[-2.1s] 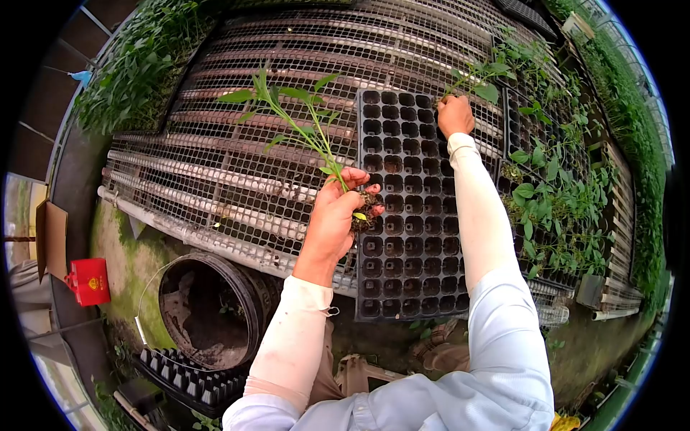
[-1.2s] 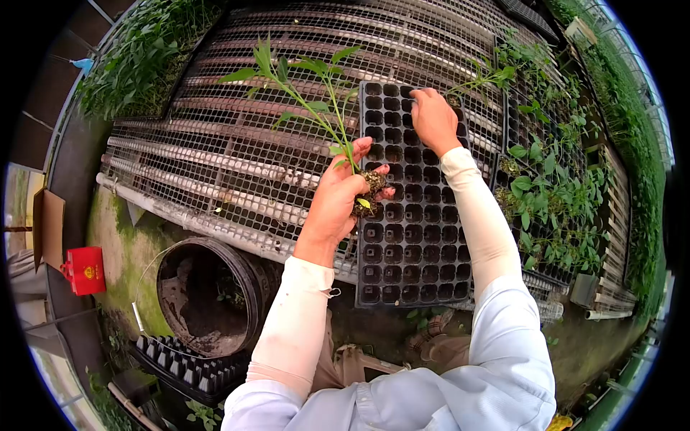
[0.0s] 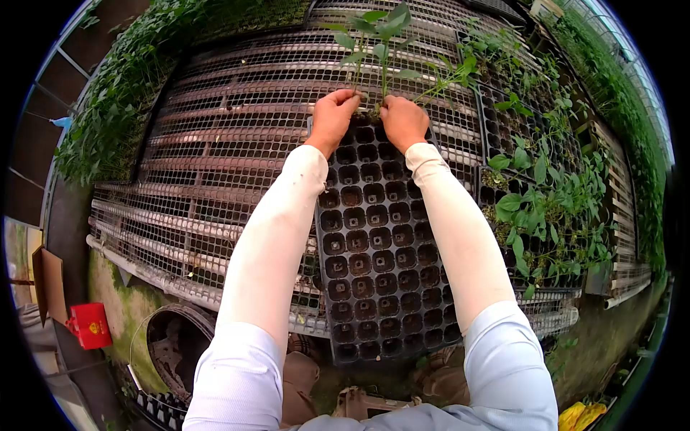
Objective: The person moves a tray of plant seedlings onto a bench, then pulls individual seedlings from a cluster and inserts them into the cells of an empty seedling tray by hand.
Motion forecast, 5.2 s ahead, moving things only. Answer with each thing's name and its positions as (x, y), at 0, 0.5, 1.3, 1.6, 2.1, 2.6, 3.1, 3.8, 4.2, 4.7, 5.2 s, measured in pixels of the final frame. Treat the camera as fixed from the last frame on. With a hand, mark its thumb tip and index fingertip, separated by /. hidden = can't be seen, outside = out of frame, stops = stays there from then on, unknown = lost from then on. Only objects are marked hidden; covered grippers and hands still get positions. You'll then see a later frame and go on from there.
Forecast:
black tray full of leafy seedlings: (108, 129) (108, 129) (108, 129) (108, 129) (108, 129) (108, 143) (111, 147) (145, 232) (150, 266) (157, 253) (151, 255)
slender green seedling: (385, 67) (408, 78) (427, 84) hidden hidden hidden hidden hidden hidden hidden hidden
long-stemmed green seedling: (358, 62) (372, 74) (349, 80) (349, 80) (349, 80) (349, 80) (349, 80) (349, 80) (349, 80) (349, 80) hidden
leafy green seedling: hidden hidden hidden hidden hidden hidden hidden hidden hidden (226, 198) (329, 83)
left hand: (359, 96)/(362, 94) (362, 106)/(360, 101) (355, 140)/(349, 118) (265, 216)/(260, 190) (148, 198)/(149, 197) (129, 179)/(133, 181) (135, 181)/(135, 184) (234, 264)/(243, 266) (249, 296)/(263, 296) (268, 293)/(279, 293) (264, 297)/(273, 296)
right hand: (384, 107)/(388, 107) (389, 117)/(392, 113) (387, 145)/(385, 126) (359, 251)/(349, 224) (287, 245)/(273, 222) (289, 236)/(276, 213) (288, 233)/(278, 210) (295, 265)/(289, 247) (272, 263)/(268, 250) (253, 246)/(257, 240) (338, 115)/(343, 113)

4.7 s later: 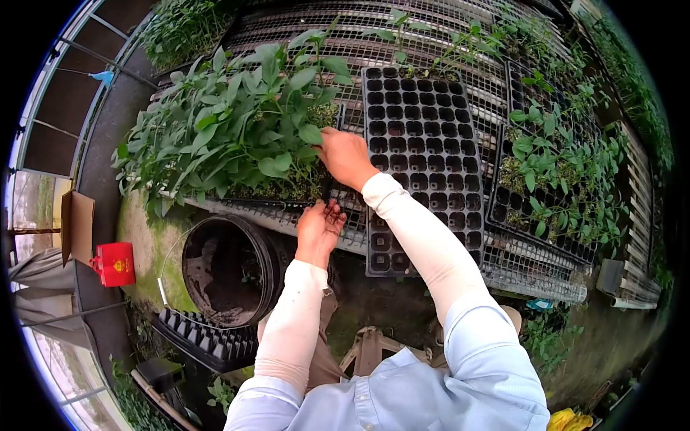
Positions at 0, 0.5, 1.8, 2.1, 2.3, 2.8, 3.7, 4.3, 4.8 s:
black tray full of leafy seedlings: (237, 140) (241, 136) (242, 136) (242, 139) (244, 138) (244, 137) (243, 136) (239, 145) (237, 154)
leafy green seedling: (307, 102) (385, 40) hidden (396, 35) (396, 35) (396, 35) (396, 35) hidden hidden
leafy green seedling: hidden hidden (373, 35) (364, 36) (355, 42) (360, 40) (368, 40) hidden hidden
leafy green seedling: hidden hidden hidden hidden hidden hidden (292, 72) (373, 46) (371, 54)
right hand: (318, 149)/(321, 145) (391, 65)/(394, 64) (368, 62)/(372, 62) (373, 65)/(378, 65) (374, 69)/(375, 69) (372, 81)/(366, 78) (317, 103)/(319, 101) (377, 80)/(379, 81) (380, 87)/(379, 84)

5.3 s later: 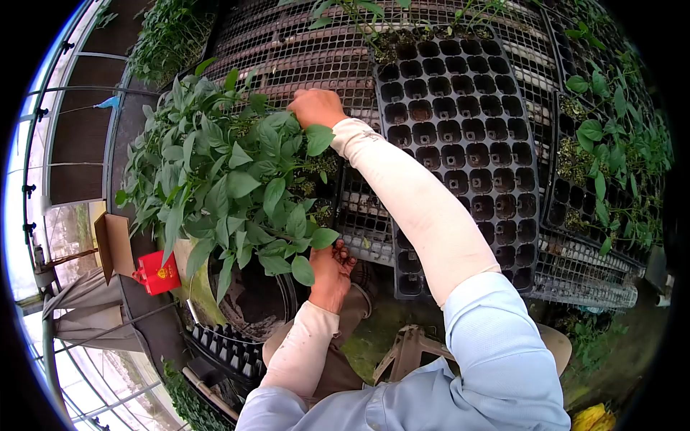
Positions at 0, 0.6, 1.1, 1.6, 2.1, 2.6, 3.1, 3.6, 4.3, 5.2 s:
black tray full of leafy seedlings: (229, 181) (228, 167) stops
leafy green seedling: (259, 99) (394, 5) (397, 24) hidden hidden hidden hidden hidden hidden hidden
tall narrow-leaved seedling: hidden hidden hidden hidden (231, 223) (186, 255) (216, 261) (336, 17) outside outside
short broad-leaved seedling: hidden hidden hidden hidden (305, 221) (302, 223) (408, 143) (415, 15) hidden hidden
left hand: (327, 239)/(328, 242) (349, 251)/(347, 250) (307, 231)/(301, 212) (262, 251)/(261, 239) (298, 223)/(289, 211) (255, 238)/(266, 236) (332, 245)/(343, 244) (395, 55)/(388, 64) (458, 36)/(445, 35) (425, 104)/(413, 87)
right hand: (299, 115)/(293, 113) (403, 36)/(406, 34) (406, 57)/(411, 49) (339, 203)/(337, 203) (329, 248)/(323, 235) (316, 241)/(314, 233) (393, 186)/(393, 178) (432, 41)/(434, 38) (490, 76)/(484, 69) (522, 131)/(529, 111)

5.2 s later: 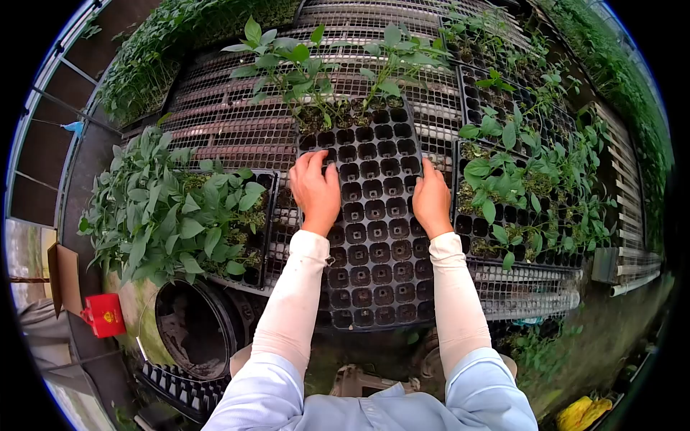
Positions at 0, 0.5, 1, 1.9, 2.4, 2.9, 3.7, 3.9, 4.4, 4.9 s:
mostly empty black cell tray: (372, 210) (364, 235) (370, 249) stops
tall broad-leaved seedling: hidden hidden hidden hidden (174, 233) (166, 214) (125, 228) (173, 190) (257, 151) (267, 149)
tall bushy seedling: hidden hidden hidden hidden (220, 198) (222, 178) (398, 157) (462, 106) (411, 102) (444, 94)
left hand: (332, 167)/(324, 154) (305, 200)/(295, 186) (302, 257)/(292, 237) (198, 279)/(200, 272) (200, 249)/(201, 245) (196, 237)/(197, 233) (172, 237)/(181, 228) (236, 228)/(249, 221) (308, 212)/(316, 209) (315, 211)/(322, 209)
right hand: (418, 180)/(425, 162) (420, 206)/(428, 192) (424, 198)/(427, 182) (255, 304)/(243, 298) (215, 251)/(215, 244) (213, 237)/(220, 235) (278, 224)/(278, 223) (375, 163)/(371, 166) (382, 145)/(393, 138) (405, 135)/(408, 131)

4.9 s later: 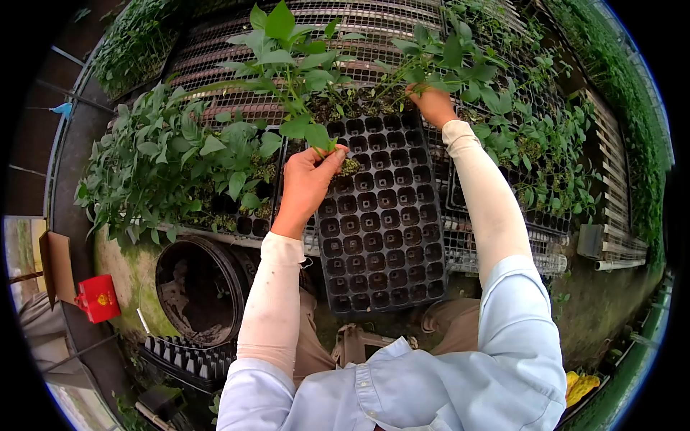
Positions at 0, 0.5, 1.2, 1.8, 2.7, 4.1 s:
tall broad-leaved seedling: (296, 95) (336, 77) (405, 66) (390, 71) hidden hidden
tall bushy seedling: (444, 65) (422, 63) (448, 74) (448, 74) hidden hidden
long-stemmed green seedling: hidden hidden hidden hidden (187, 164) (138, 168)
left hand: (340, 151)/(345, 152) (373, 129)/(374, 130) (407, 105)/(404, 106) (392, 129)/(390, 126) (213, 192)/(214, 185) (178, 154)/(183, 149)
right hand: (409, 98)/(412, 94) (415, 107)/(411, 103) (417, 121)/(419, 118) (413, 123)/(415, 119) (254, 202)/(245, 193) (250, 164)/(251, 163)

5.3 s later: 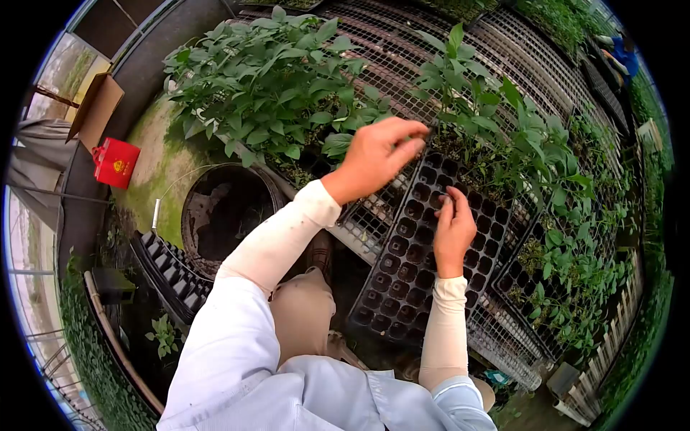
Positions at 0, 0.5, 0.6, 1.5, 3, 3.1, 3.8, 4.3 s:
tall broad-leaved seedling: hidden hidden (235, 127) (239, 106) (462, 122) (472, 127) (449, 119) (451, 105)
leafy green seedling: hidden hidden (348, 87) (352, 84) (479, 148) (482, 152) (470, 134) hidden
left hand: (423, 158)/(429, 141) (241, 147)/(250, 149) (244, 146)/(250, 143) (264, 136)/(265, 130) (437, 164)/(439, 158) (437, 163)/(438, 157) (424, 170)/(424, 165) (335, 100)/(344, 100)
right hand: (455, 201)/(458, 190) (366, 112)/(362, 107) (371, 114)/(370, 112) (352, 120)/(356, 113) (452, 173)/(458, 172) (454, 176)/(461, 173) (437, 161)/(438, 163) (385, 113)/(384, 103)

